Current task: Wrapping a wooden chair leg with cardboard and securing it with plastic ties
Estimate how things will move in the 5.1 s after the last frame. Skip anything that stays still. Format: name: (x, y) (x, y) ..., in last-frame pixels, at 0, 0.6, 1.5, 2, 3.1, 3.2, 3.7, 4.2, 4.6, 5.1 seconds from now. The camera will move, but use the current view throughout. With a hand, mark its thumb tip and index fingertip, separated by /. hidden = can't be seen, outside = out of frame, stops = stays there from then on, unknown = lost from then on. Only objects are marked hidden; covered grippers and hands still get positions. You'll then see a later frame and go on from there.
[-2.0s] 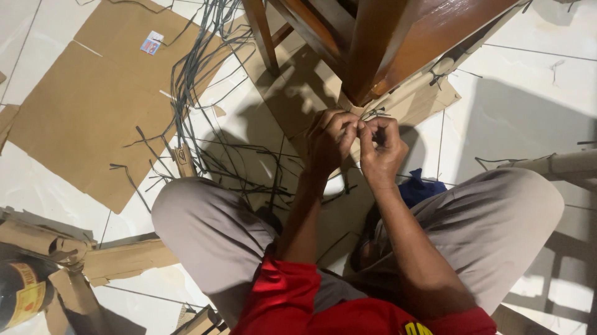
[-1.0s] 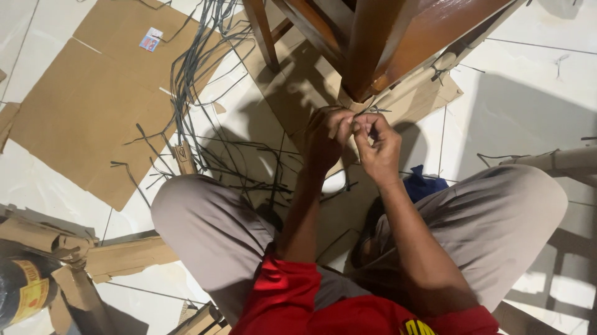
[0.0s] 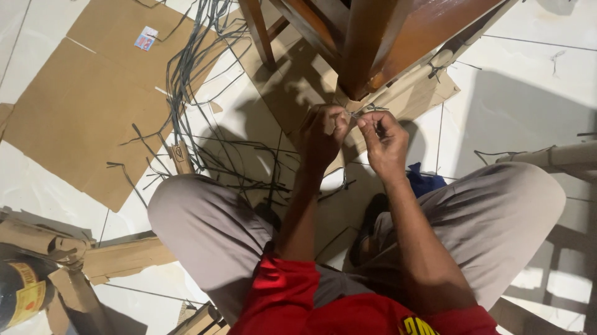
dark plastic tie: hidden hidden hidden hidden (291, 166) (299, 161) (325, 146) (370, 123) (341, 118) (338, 113)
left hand: (341, 114)/(342, 110) (339, 111)/(340, 107) (334, 130)/(334, 102) (305, 161)/(300, 172) (280, 153)/(277, 151) (289, 151)/(287, 149) (312, 142)/(310, 140) (307, 129)/(311, 126) (324, 100)/(335, 108) (307, 122)/(304, 127)
right hand: (362, 120)/(362, 120) (372, 116)/(371, 121) (376, 132)/(370, 134) (343, 163)/(342, 163) (313, 156)/(314, 158) (313, 166)/(313, 159) (341, 148)/(341, 156) (429, 144)/(420, 139) (347, 123)/(352, 131) (354, 122)/(350, 120)

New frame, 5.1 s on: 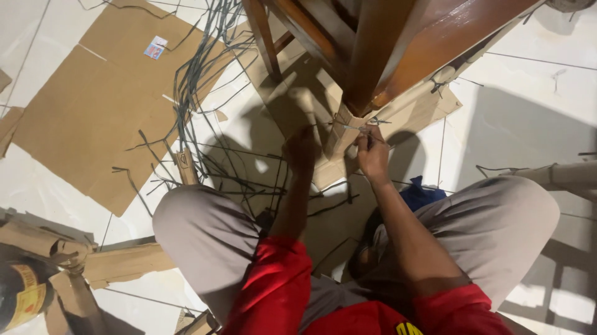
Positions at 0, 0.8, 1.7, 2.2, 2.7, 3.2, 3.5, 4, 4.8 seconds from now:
dark plastic tie: (346, 127) (340, 142) (342, 149) (343, 142) (343, 142) (338, 141) (339, 139) stops
left hand: (315, 133)/(311, 138) (335, 141)/(337, 144) (343, 158)/(348, 149) (347, 146)/(345, 151) (344, 153)/(345, 147) (337, 141)/(335, 140) (321, 128)/(336, 140) (323, 126)/(339, 139) (341, 131)/(332, 144)
right hand: (362, 136)/(358, 133) (353, 147)/(351, 148) (344, 164)/(345, 165) (348, 149)/(346, 148) (349, 143)/(345, 146) (343, 145)/(342, 147) (344, 142)/(344, 146) (346, 143)/(346, 151) (347, 142)/(346, 142)

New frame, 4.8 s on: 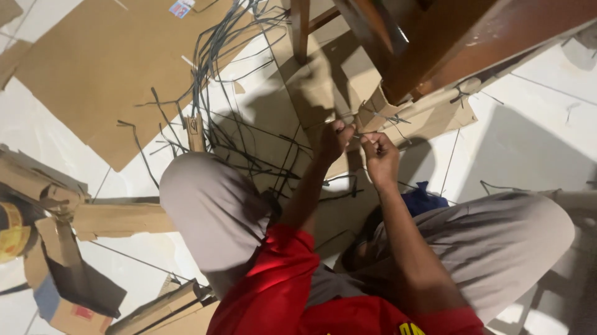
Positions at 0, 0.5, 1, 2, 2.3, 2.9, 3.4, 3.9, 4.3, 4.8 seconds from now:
dark plastic tie: (359, 135) (364, 135) (360, 136) (372, 139) (362, 138) (367, 136) stops
left hand: (356, 128)/(345, 141) (347, 121)/(343, 131) (347, 117)/(346, 129) (365, 116)/(355, 123) (360, 118)/(351, 126) (349, 117)/(352, 128) (368, 134)/(365, 140) (370, 133)/(367, 139) (371, 134)/(369, 141) (375, 129)/(371, 137)
right hand: (365, 141)/(365, 140) (378, 140)/(382, 136) (372, 142)/(379, 146) (381, 146)/(378, 144) (365, 144)/(358, 142) (372, 140)/(368, 143) (371, 140)/(370, 141) (374, 140)/(375, 138) (374, 140)/(371, 139) (369, 144)/(368, 145)

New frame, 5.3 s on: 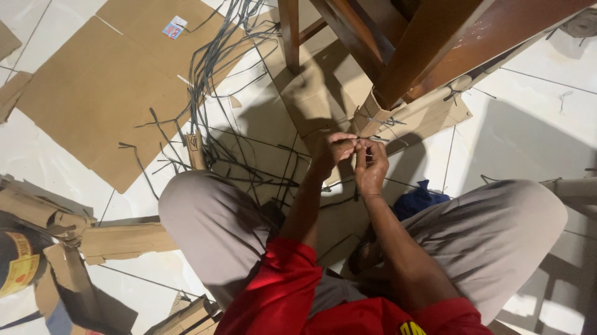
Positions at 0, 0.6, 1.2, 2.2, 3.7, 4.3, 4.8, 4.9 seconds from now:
wooden chair: (415, 43) (415, 43) (415, 43) (415, 39) (348, 40) stops
dark plastic tie: (360, 140) (357, 142) (354, 144) (363, 126) stops
left hand: (358, 142)/(356, 136) (348, 138)/(352, 136) (345, 133)/(347, 131) (377, 103)/(371, 93) (325, 119)/(331, 112) (223, 166)/(224, 166) (239, 192)/(237, 191) (241, 195)/(239, 192)
right hand: (361, 143)/(360, 142) (365, 144)/(365, 147) (363, 158)/(358, 161) (466, 71)/(454, 65) (408, 153)/(398, 154) (265, 206)/(269, 208) (268, 192)/(274, 184) (276, 197)/(274, 191)

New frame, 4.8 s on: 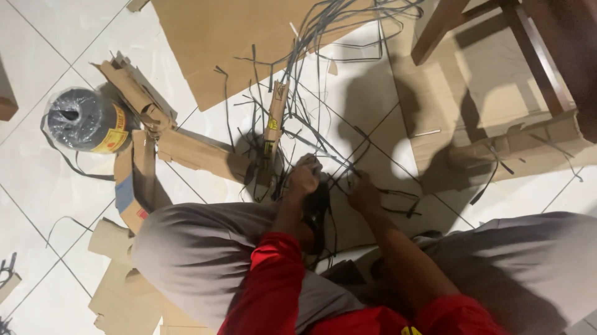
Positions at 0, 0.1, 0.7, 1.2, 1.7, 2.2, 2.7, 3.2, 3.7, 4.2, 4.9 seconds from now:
dark plastic tie: (353, 164) (351, 165) (343, 159) (338, 156) (357, 158) (404, 167) (469, 159) (505, 172) (432, 184) (411, 186) (441, 177)
small metal blade: hidden hidden hidden hidden hidden hidden (479, 181) (504, 203) hidden hidden hidden
left hand: (322, 169)/(320, 166) (322, 172)/(320, 167) (323, 163)/(320, 154) (327, 153)/(328, 149) (344, 147)/(344, 144) (397, 180)/(399, 179) (436, 180)/(437, 177) (447, 162)/(447, 156) (445, 188)/(451, 173) (414, 138)/(405, 136) (441, 145)/(453, 139)
right hand: (349, 180)/(358, 174) (354, 188)/(354, 181) (351, 164)/(350, 161) (350, 174)/(349, 170) (369, 146)/(368, 147) (417, 155)/(414, 156) (474, 194)/(472, 198) (502, 212)/(495, 216) (424, 200)/(428, 199) (404, 230)/(413, 193) (457, 220)/(448, 209)

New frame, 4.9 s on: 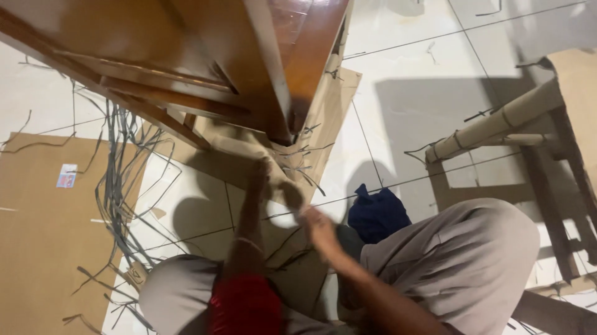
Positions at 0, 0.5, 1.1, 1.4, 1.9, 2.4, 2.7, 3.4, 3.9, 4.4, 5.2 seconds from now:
dark plastic tie: (285, 191) (311, 181) (298, 182) (300, 179) (305, 177) (310, 178) (311, 171) (306, 176) (305, 177) (313, 181) (295, 187)
small metal blade: hidden hidden (314, 180) (312, 168) (313, 165) (314, 162) (315, 159) (316, 162) (316, 163) hidden hidden
left hand: (270, 168)/(273, 158) (294, 177)/(292, 175) (284, 169)/(282, 169) (287, 172)/(283, 181) (307, 176)/(302, 175) (309, 174)/(306, 174) (310, 177)/(307, 178) (311, 184)/(309, 183) (311, 182)/(309, 182) (313, 184)/(309, 182) (299, 195)/(304, 194)
right hand: (309, 213)/(301, 210) (329, 174)/(329, 171) (321, 178)/(318, 175) (319, 184)/(319, 185) (311, 194)/(318, 188) (314, 188)/(311, 186) (328, 160)/(326, 168) (321, 161)/(321, 162) (316, 158)/(313, 151) (317, 180)/(322, 179) (285, 193)/(287, 202)

